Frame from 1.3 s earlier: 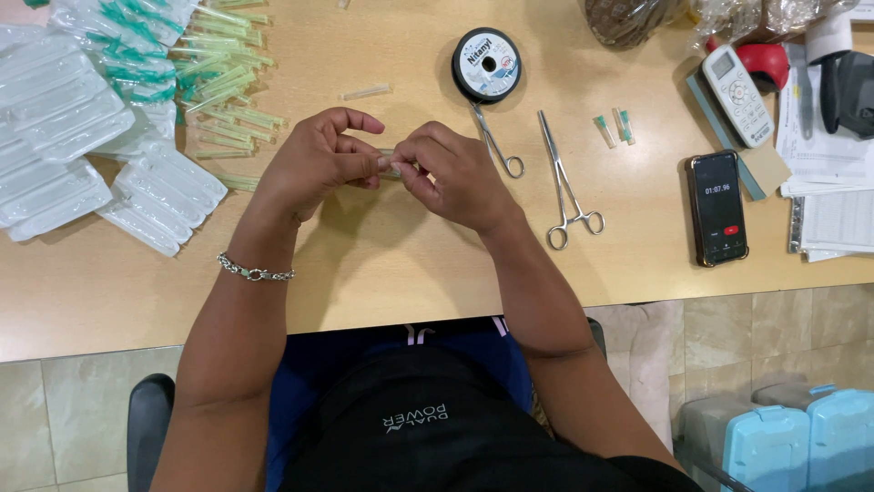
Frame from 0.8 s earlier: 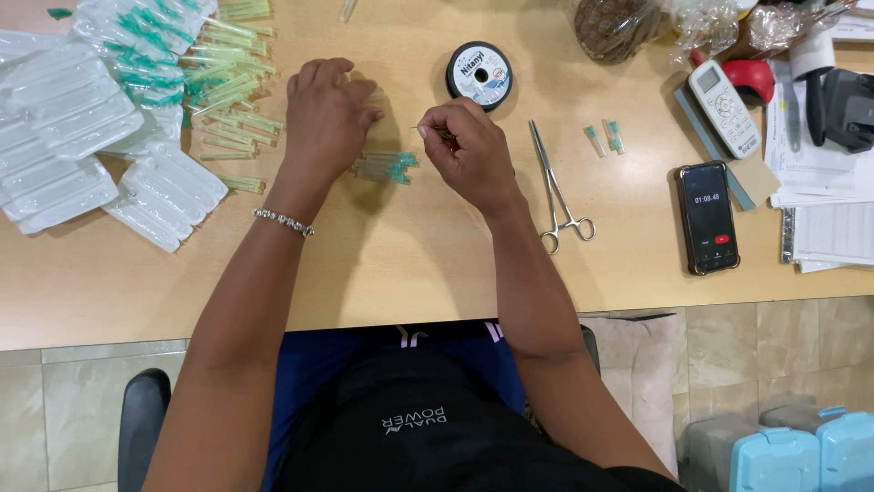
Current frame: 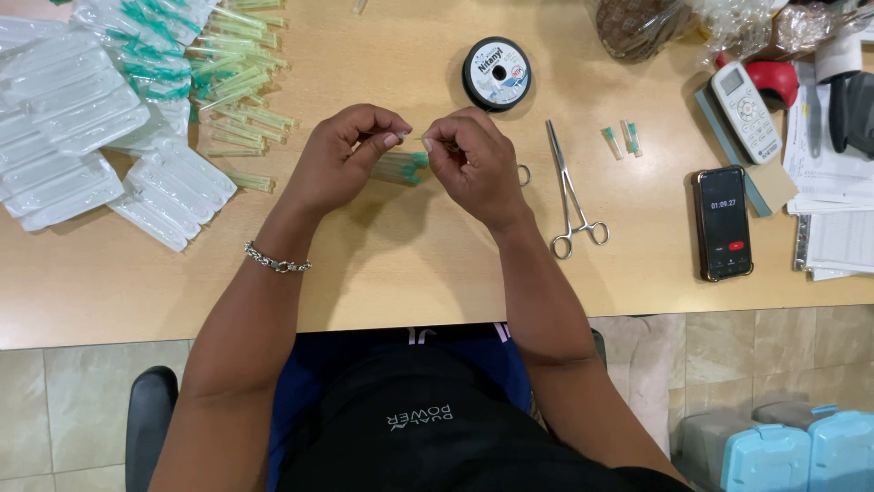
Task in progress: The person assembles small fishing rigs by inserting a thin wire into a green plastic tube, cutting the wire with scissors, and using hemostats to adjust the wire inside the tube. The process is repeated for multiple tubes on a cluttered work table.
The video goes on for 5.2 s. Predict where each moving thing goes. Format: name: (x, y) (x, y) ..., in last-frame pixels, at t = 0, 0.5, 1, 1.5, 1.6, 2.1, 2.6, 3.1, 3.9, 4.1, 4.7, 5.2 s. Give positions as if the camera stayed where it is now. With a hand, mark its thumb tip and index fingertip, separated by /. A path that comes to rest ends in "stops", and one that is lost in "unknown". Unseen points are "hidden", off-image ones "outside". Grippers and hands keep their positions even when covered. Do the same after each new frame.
green-hub needle: (422, 138) (420, 140) (420, 144) (414, 143) (414, 144) (412, 137) (415, 148) (413, 157) stops
clear plastic needle cap: (388, 137) (391, 140) (395, 143) (395, 142) (394, 144) (395, 139) (388, 146) (400, 155) stops
left hand: (395, 136)/(404, 135) (400, 140)/(409, 137) (405, 144)/(411, 139) (405, 143)/(406, 136) (405, 147)/(407, 139) (399, 142)/(415, 132) (416, 153)/(414, 149) (411, 162)/(409, 161) (408, 166)/(405, 165) (409, 166)/(407, 162) (411, 153)/(418, 148) (415, 155)/(418, 149)
right hand: (430, 136)/(432, 139) (428, 137)/(429, 140) (428, 138)/(428, 140) (421, 141)/(417, 138) (416, 144)/(412, 138) (419, 154)/(428, 112) (416, 153)/(412, 128) (413, 162)/(408, 148) (414, 159)/(414, 152) (415, 159)/(414, 155) (420, 152)/(420, 147) (420, 152)/(420, 146)

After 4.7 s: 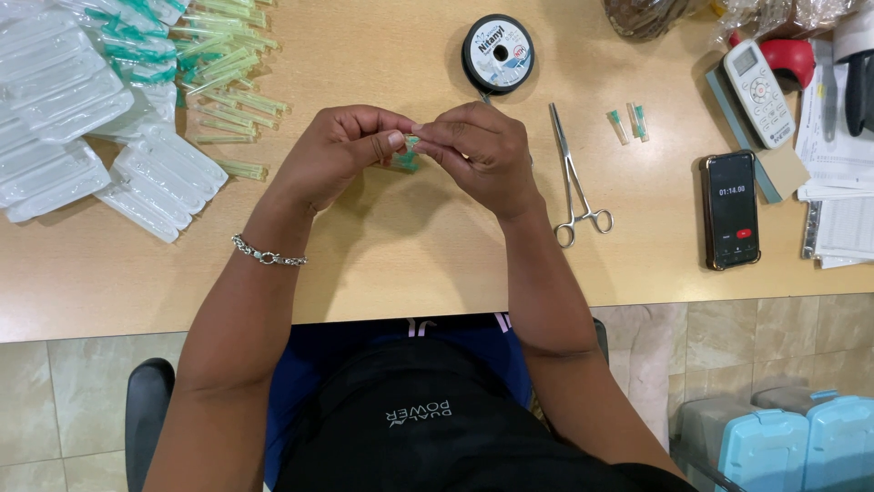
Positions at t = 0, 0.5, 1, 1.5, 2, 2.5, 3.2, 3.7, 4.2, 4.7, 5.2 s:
green-hub needle: hidden hidden hidden hidden outside outside (448, 81) (431, 111) (438, 79) (430, 98) (430, 98)
clear plastic needle cap: hidden hidden hidden hidden outside outside (433, 79) (417, 112) (373, 95) (383, 103) hidden
black Nitanyl fishing line spool: (498, 53) (498, 53) (498, 53) (498, 53) (498, 53) (498, 53) (498, 53) (498, 53) (498, 53) (494, 49) (525, 19)
left hand: (407, 138)/(415, 132) (411, 140)/(415, 134) (404, 142)/(413, 115) (403, 143)/(405, 117) (269, 67)/(279, 68) (293, 34)/(291, 21) (407, 86)/(425, 78) (409, 109)/(406, 124) (370, 91)/(365, 94) (374, 102)/(369, 93) (388, 92)/(378, 77)
right hand: (416, 137)/(416, 131) (416, 136)/(415, 131) (410, 134)/(409, 129) (412, 128)/(413, 127) (426, 118)/(420, 116) (447, 103)/(442, 101) (454, 83)/(460, 59) (443, 89)/(452, 124) (450, 81)/(459, 78) (460, 80)/(500, 33) (496, 52)/(538, 41)

